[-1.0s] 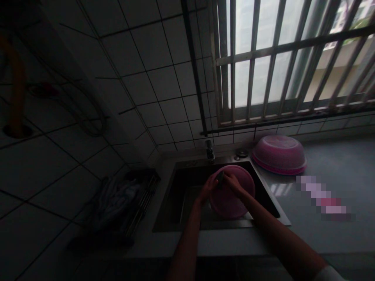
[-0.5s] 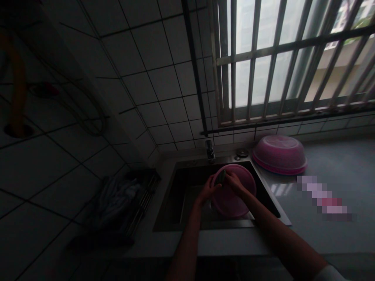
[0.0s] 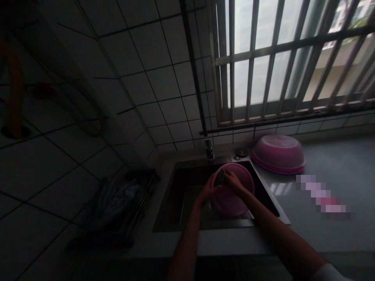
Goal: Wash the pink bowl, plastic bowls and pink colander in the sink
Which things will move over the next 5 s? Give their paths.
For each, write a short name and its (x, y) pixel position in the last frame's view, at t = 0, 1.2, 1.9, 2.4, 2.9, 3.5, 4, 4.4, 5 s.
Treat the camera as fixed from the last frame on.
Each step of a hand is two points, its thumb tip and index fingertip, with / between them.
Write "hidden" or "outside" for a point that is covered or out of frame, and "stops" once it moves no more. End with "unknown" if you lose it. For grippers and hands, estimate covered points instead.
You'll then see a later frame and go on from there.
dark green scrubbing sponge: (221, 176) (215, 183) (222, 177) (216, 190) (216, 193) (217, 187) (220, 179) (218, 183) (219, 179)
right hand: (220, 175)/(219, 176) (215, 181)/(214, 182) (222, 175)/(220, 174) (215, 191)/(213, 189) (215, 190)/(214, 189) (216, 183)/(215, 183) (219, 178)/(217, 179) (218, 183)/(214, 182) (218, 179)/(216, 179)

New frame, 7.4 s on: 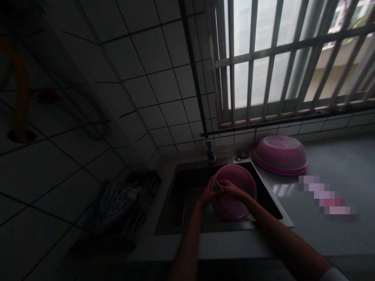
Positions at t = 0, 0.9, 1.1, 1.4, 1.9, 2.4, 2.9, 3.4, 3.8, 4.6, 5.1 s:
dark green scrubbing sponge: (217, 187) (218, 184) (218, 183) (218, 185) (218, 187) (217, 184) (218, 184) (216, 187) (218, 186) (222, 178) (220, 181)
right hand: (216, 186)/(215, 187) (218, 184)/(216, 183) (219, 183)/(217, 181) (218, 187)/(216, 184) (218, 187)/(216, 185) (218, 184)/(216, 183) (218, 182)/(217, 182) (217, 188)/(214, 186) (216, 185)/(215, 186) (222, 177)/(220, 176) (221, 180)/(219, 179)

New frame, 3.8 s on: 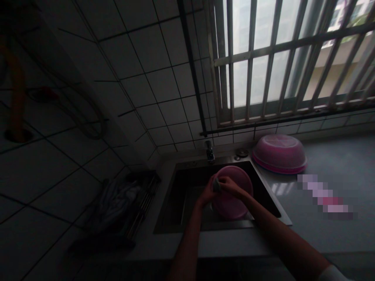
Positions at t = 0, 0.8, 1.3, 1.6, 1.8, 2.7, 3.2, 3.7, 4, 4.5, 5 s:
dark green scrubbing sponge: (217, 185) (221, 178) (219, 180) (217, 184) (219, 179) (222, 177) (220, 178) (221, 177) (216, 185) (216, 188) (216, 183)
right hand: (215, 184)/(214, 185) (222, 176)/(219, 175) (221, 179)/(218, 178) (217, 185)/(215, 184) (219, 181)/(217, 180) (221, 176)/(219, 177) (221, 176)/(220, 177) (221, 176)/(220, 177) (217, 187)/(215, 186) (217, 189)/(214, 186) (217, 184)/(215, 184)

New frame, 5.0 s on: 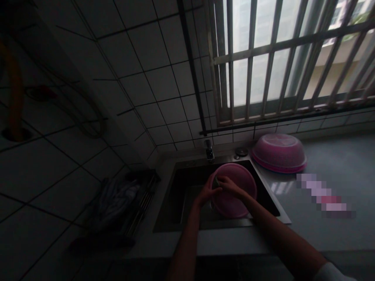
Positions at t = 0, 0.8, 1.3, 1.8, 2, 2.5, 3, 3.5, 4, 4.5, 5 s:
right hand: (217, 183)/(215, 183) (217, 181)/(215, 180) (218, 178)/(217, 179) (217, 181)/(216, 180) (213, 193)/(210, 190) (214, 186)/(212, 186) (214, 184)/(213, 184) (215, 181)/(214, 183) (214, 182)/(213, 186) (212, 190)/(212, 190) (213, 188)/(214, 189)

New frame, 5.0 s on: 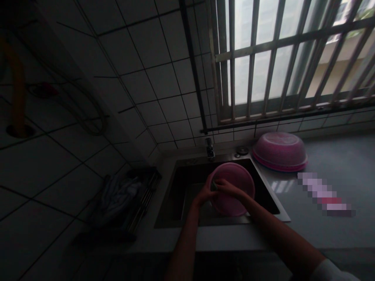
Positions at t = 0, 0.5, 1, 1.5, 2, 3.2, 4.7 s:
dark green scrubbing sponge: (213, 186) (214, 186) (213, 182) (215, 181) (217, 178) (219, 176) (220, 179)
right hand: (213, 186)/(214, 187) (213, 185)/(214, 186) (213, 182)/(211, 182) (215, 180)/(213, 180) (216, 177)/(215, 178) (219, 175)/(218, 175) (219, 176)/(218, 178)

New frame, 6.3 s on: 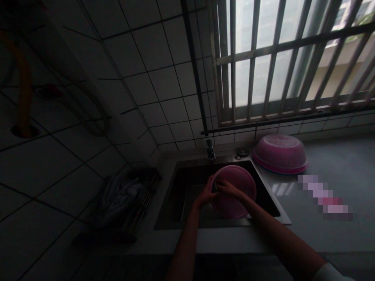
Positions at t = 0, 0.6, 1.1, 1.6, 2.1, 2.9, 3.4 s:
dark green scrubbing sponge: (216, 187) (218, 184) (218, 184) (222, 177) (222, 176) (217, 185) (217, 181)
right hand: (216, 186)/(215, 186) (218, 181)/(216, 181) (219, 181)/(216, 181) (222, 175)/(220, 175) (222, 173)/(220, 174) (218, 183)/(215, 181) (218, 180)/(217, 180)

